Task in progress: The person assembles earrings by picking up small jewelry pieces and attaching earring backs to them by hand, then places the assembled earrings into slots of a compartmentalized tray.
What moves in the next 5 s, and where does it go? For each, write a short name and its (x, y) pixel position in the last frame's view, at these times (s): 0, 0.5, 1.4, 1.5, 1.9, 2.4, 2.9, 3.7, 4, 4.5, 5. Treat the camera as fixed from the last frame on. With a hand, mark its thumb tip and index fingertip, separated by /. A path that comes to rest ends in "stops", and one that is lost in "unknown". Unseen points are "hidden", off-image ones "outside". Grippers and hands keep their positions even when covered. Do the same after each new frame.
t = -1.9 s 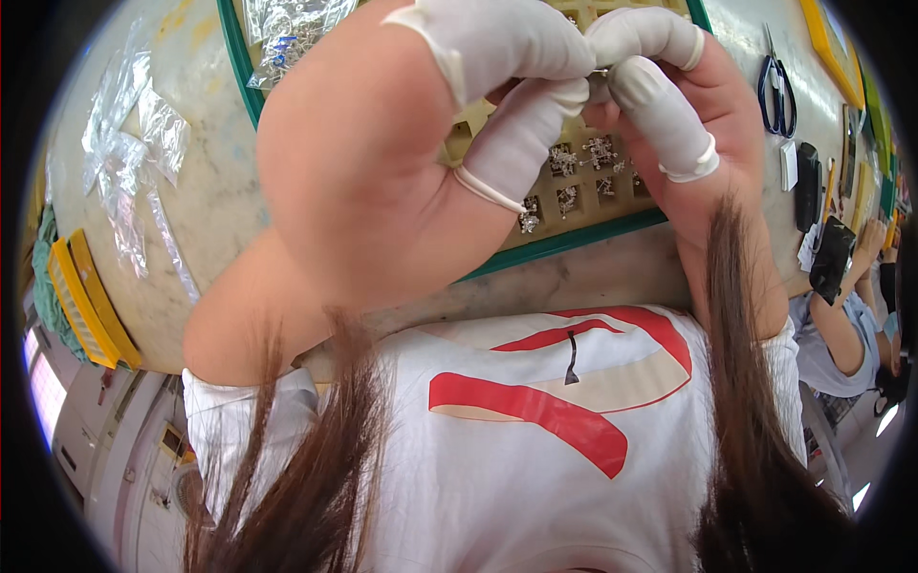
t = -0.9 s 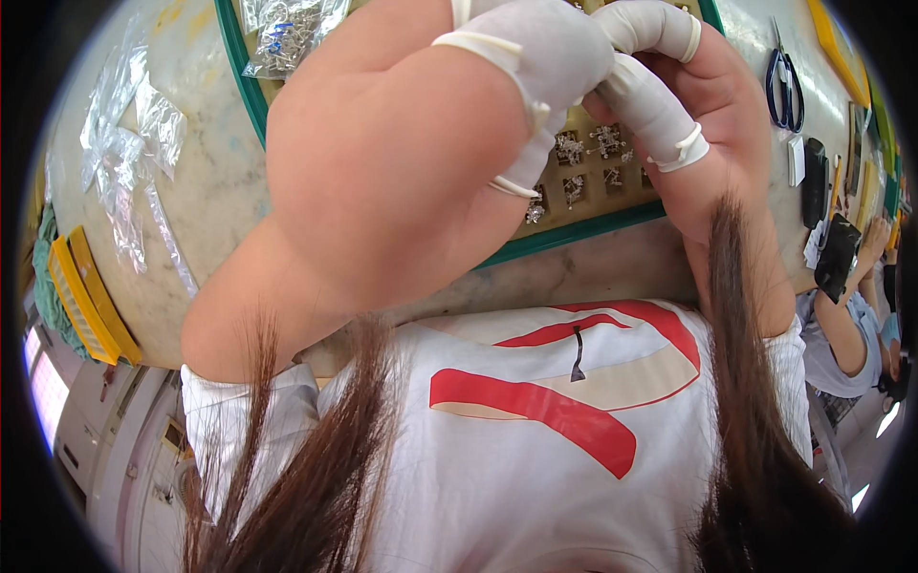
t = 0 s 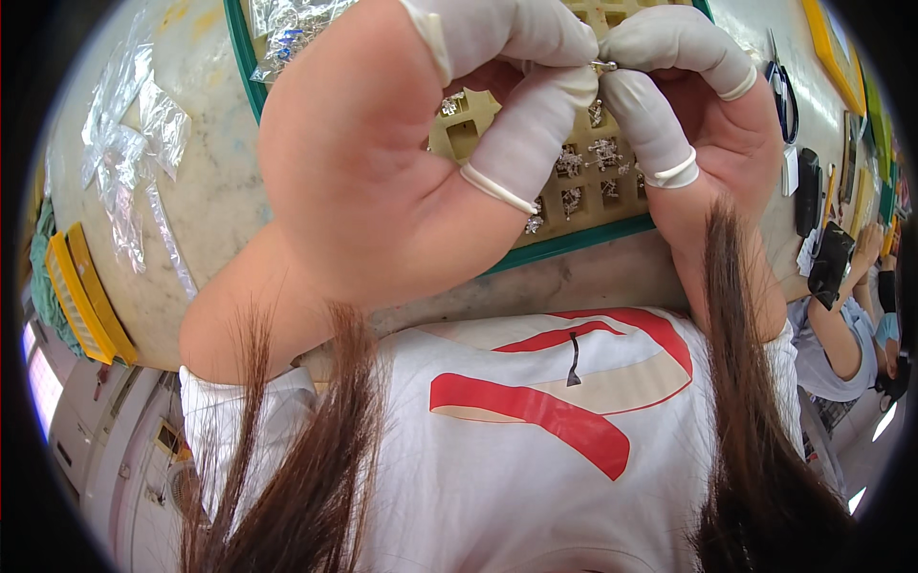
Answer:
silver stud earring: (600, 66) hidden hidden hidden (594, 54) (607, 70) (597, 56) (580, 51) (604, 64) (613, 67) (594, 55)
left hand: (507, 90)/(540, 38) (588, 127)/(639, 67) (511, 92)/(541, 51) (517, 98)/(550, 58) (551, 91)/(546, 43) (526, 96)/(544, 51) (541, 93)/(545, 49) (547, 87)/(560, 49) (541, 100)/(551, 53) (554, 95)/(589, 88) (536, 87)/(540, 44)
right hand: (602, 99)/(613, 47) (597, 119)/(595, 84) (591, 105)/(583, 79) (586, 102)/(576, 73) (615, 92)/(605, 38) (595, 105)/(599, 74) (619, 89)/(617, 41) (584, 94)/(593, 39) (593, 96)/(599, 62) (612, 71)/(593, 30) (597, 101)/(615, 54)

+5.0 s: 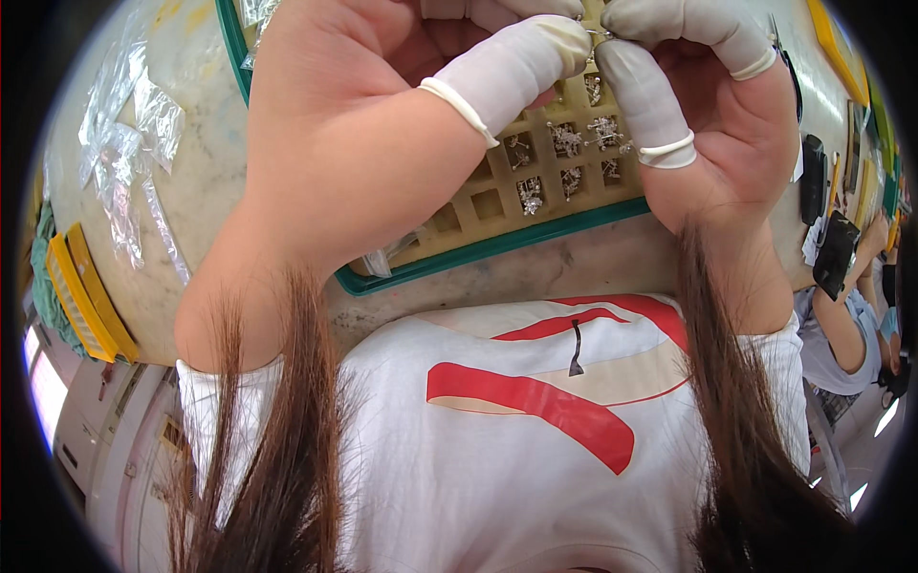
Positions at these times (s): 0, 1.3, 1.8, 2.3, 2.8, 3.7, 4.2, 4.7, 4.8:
silver stud earring: (592, 32) (585, 39) (522, 76) (494, 50) hidden hidden hidden hidden hidden
left hand: (533, 64)/(535, 20) (542, 88)/(536, 36) (495, 96)/(490, 72) (471, 70)/(465, 40) (405, 42)/(412, 17) outside (435, 66)/(437, 36) (507, 85)/(566, 65) (509, 85)/(559, 59)
right hand: (597, 80)/(614, 31) (596, 79)/(603, 37) (537, 89)/(542, 72) (514, 63)/(513, 39) (445, 26)/(453, 16) (400, 3)/(404, 8) (499, 59)/(509, 35) (561, 68)/(545, 45) (579, 71)/(559, 38)

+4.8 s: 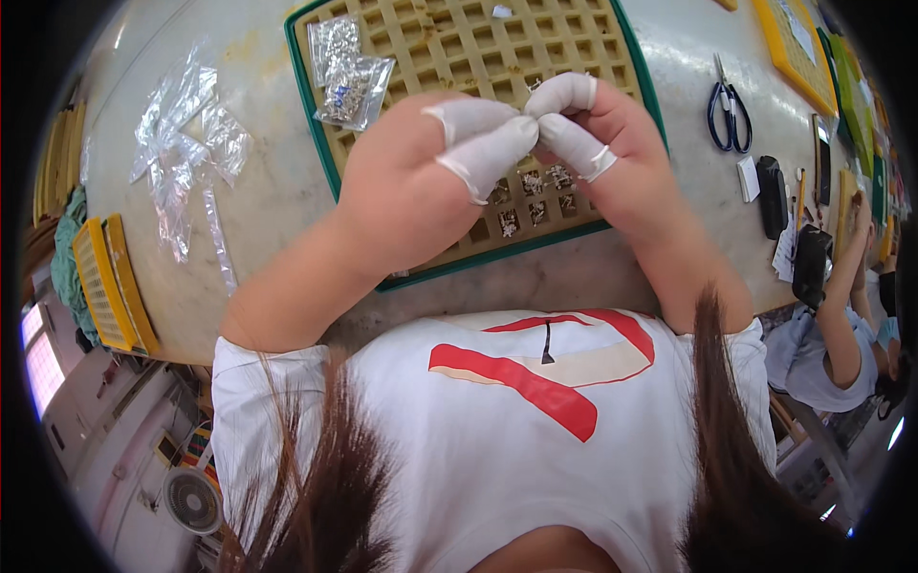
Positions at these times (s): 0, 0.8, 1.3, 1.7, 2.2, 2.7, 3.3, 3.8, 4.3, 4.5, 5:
silver stud earring: hidden (546, 119) (550, 154) (552, 179) hidden hidden hidden hidden hidden hidden hidden
silver stud earring: hidden hidden hidden hidden hidden hidden (463, 112) (490, 115) (529, 119) (547, 141) (554, 153)
tiny silver earring back: hidden hidden hidden hidden hidden hidden hidden hidden hidden (580, 118) (576, 138)
left hand: (492, 145)/(520, 126) (477, 137)/(496, 104) (496, 140)/(527, 125) (507, 180)/(533, 157) (453, 115)/(464, 90) (429, 141)/(430, 126) (439, 127)/(436, 113) (466, 87)/(469, 72) (483, 140)/(493, 108) (490, 164)/(504, 127) (497, 184)/(514, 134)
right hand: (535, 132)/(522, 111) (551, 142)/(554, 118) (549, 134)/(540, 114) (618, 76)/(614, 48) (580, 74)/(574, 49) (576, 77)/(569, 58) (575, 100)/(570, 83) (561, 120)/(557, 109) (582, 131)/(574, 98) (581, 132)/(567, 99) (577, 176)/(567, 125)

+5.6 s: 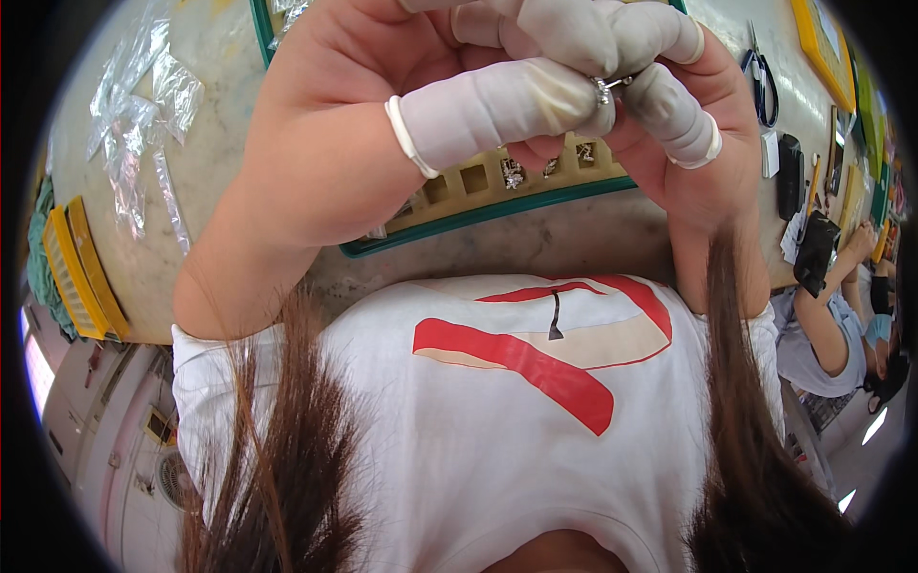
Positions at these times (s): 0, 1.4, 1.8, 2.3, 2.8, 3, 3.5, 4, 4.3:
silver stud earring: (604, 90) (601, 93) (599, 90) (587, 100) (578, 72) (588, 85) (572, 92) (565, 54) (566, 52)
tiny silver earring back: (627, 80) (617, 74) (615, 72) (606, 67) (598, 63) hidden hidden hidden hidden
left hand: (523, 124)/(541, 57) (506, 127)/(536, 69) (505, 121)/(533, 65) (532, 115)/(557, 73) (516, 96)/(525, 56) (532, 101)/(537, 58) (515, 100)/(534, 53) (504, 87)/(531, 34) (498, 75)/(545, 58)
right hand: (635, 112)/(601, 67) (624, 94)/(593, 54) (617, 96)/(598, 61) (598, 108)/(577, 71) (595, 103)/(589, 56) (597, 117)/(594, 73) (586, 106)/(570, 73) (575, 85)/(572, 50) (566, 65)/(551, 50)

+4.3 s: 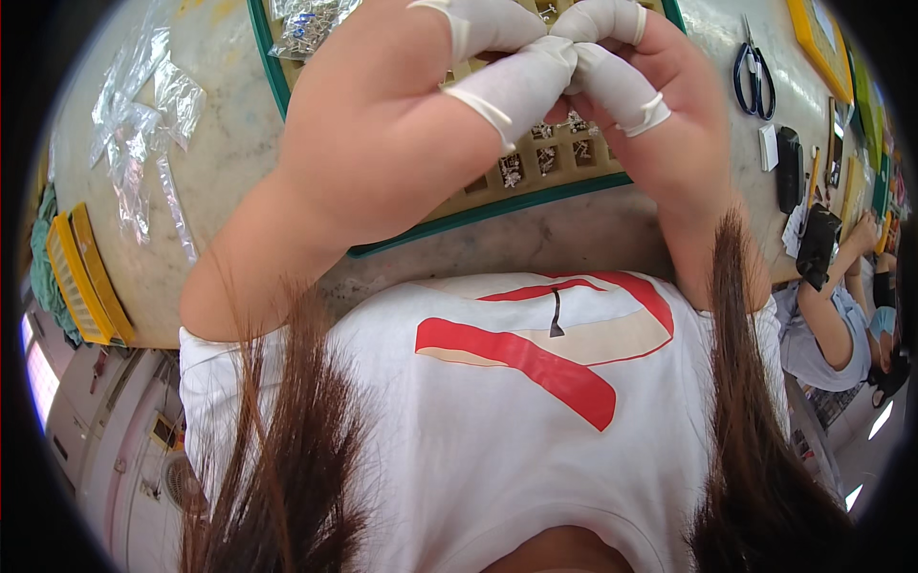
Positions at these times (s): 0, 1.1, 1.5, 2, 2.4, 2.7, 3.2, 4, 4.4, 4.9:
silver stud earring: (558, 52) (562, 46) (563, 46) (565, 47) (567, 48) hidden hidden (577, 52) (580, 55) (568, 52)
left hand: (492, 77)/(538, 58) (518, 80)/(539, 34) (515, 80)/(560, 51) (530, 69)/(553, 47) (521, 69)/(533, 45) (519, 71)/(540, 49) (533, 65)/(544, 61) (525, 78)/(544, 45) (503, 78)/(536, 61) (509, 72)/(547, 60)
right hand: (560, 64)/(544, 50) (567, 73)/(569, 45) (564, 72)/(562, 47) (565, 67)/(561, 35) (573, 75)/(572, 43) (567, 79)/(567, 48) (573, 77)/(547, 57) (576, 86)/(568, 44) (596, 80)/(588, 36) (564, 84)/(549, 61)

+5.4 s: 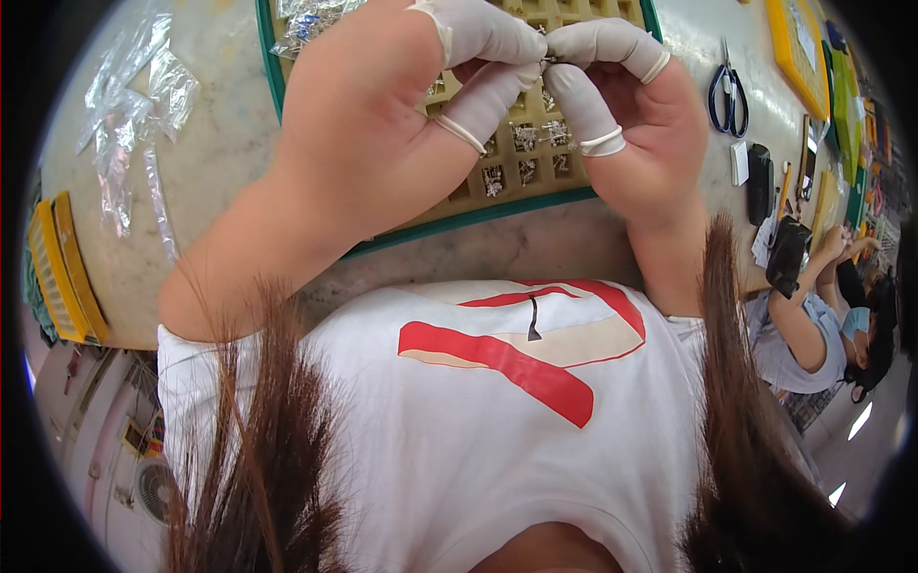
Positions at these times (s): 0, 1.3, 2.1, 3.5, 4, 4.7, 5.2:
silver stud earring: (548, 60) hidden hidden hidden (517, 47) (519, 73) (498, 63)
left hand: (478, 78)/(506, 50) (458, 69)/(474, 56) (451, 72)/(466, 60) (447, 68)/(452, 50) (495, 61)/(498, 43) (493, 94)/(497, 73) (476, 78)/(478, 58)
right hand: (563, 78)/(558, 41) (484, 65)/(485, 50) (484, 60)/(480, 59) (483, 73)/(487, 51) (536, 74)/(571, 17) (521, 83)/(532, 67) (506, 81)/(516, 44)

